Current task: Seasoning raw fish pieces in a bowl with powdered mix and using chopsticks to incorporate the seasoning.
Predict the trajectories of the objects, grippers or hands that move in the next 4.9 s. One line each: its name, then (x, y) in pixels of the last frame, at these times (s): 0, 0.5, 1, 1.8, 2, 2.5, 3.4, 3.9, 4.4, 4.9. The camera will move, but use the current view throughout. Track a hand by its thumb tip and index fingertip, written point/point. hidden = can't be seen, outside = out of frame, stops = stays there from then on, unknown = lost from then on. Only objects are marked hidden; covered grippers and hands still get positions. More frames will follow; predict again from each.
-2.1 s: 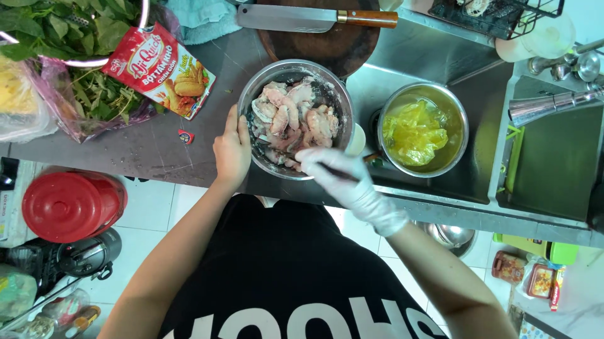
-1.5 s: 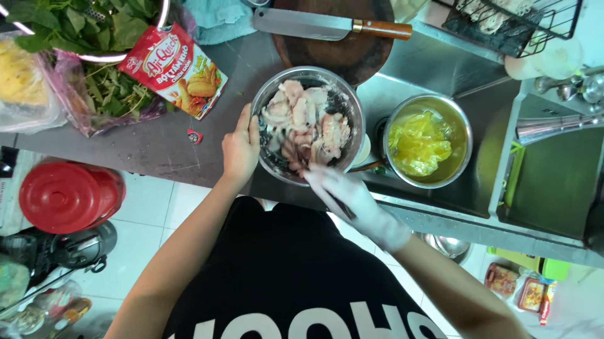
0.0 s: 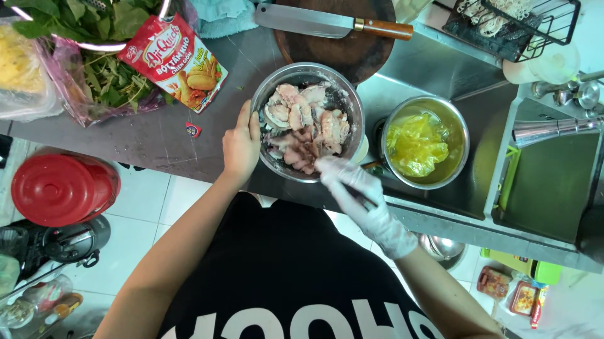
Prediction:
black chopsticks: (338, 179) (350, 154) (407, 140) (363, 144) (364, 144) (402, 141) (350, 153) (367, 154) (386, 143) (352, 91)
right hand: (328, 180)/(323, 166) (365, 147)/(357, 137) (410, 129)/(405, 121) (360, 133)/(353, 131) (364, 135)/(357, 133) (391, 124)/(378, 124) (351, 142)/(340, 139) (366, 141)/(358, 133) (368, 136)/(360, 129) (331, 85)/(321, 88)

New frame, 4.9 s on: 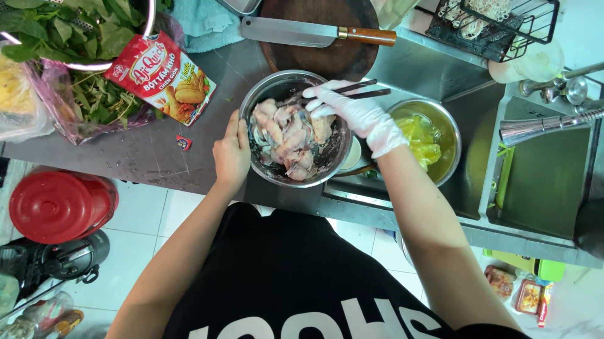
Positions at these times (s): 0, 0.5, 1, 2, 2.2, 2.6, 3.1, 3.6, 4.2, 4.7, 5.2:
black chopsticks: (340, 94) (342, 86) (356, 154) (322, 177) (296, 154) (358, 179) (348, 122) (358, 175) (320, 159) (312, 180) (321, 178)
raw fish pieces: (291, 135) (293, 133) (294, 138) (294, 124) (294, 120) (296, 121) (295, 130) (295, 133) (298, 119) stops
right hand: (319, 90)/(310, 92) (340, 70)/(339, 76) (350, 156)/(345, 147) (309, 177)/(306, 168) (292, 153)/(289, 151) (348, 181)/(344, 178) (351, 114)/(347, 115) (354, 177)/(349, 173) (313, 155)/(312, 144) (305, 180)/(305, 172) (316, 173)/(314, 168)

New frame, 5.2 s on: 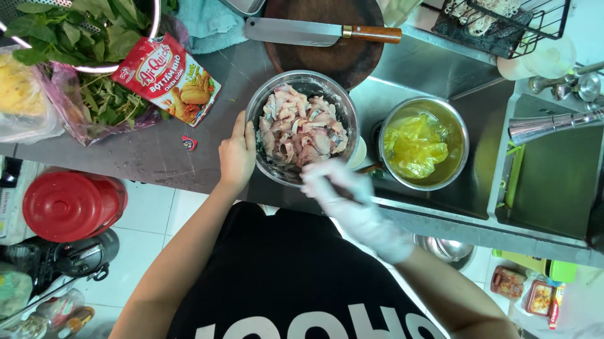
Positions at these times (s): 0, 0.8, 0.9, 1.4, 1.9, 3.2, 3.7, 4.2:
black chopsticks: (326, 182) (325, 196) (341, 202) (330, 193) (382, 132) (346, 157) (357, 159) (330, 156)
right hand: (320, 177)/(319, 172) (312, 194)/(312, 184) (326, 205)/(326, 193) (323, 197)/(322, 186) (371, 128)/(368, 125) (351, 149)/(349, 149) (362, 152)/(358, 154) (322, 155)/(324, 147)

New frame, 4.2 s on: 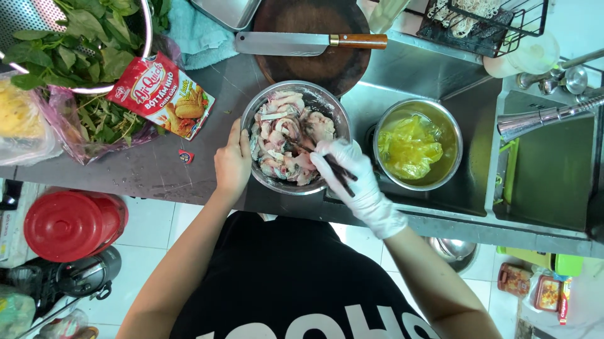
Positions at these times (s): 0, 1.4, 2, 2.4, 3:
black chopsticks: (326, 161) (358, 157) (360, 142) (334, 158) (327, 174)
right hand: (317, 160)/(320, 153) (370, 153)/(362, 154) (387, 139)/(383, 139) (341, 153)/(336, 153) (332, 173)/(328, 173)

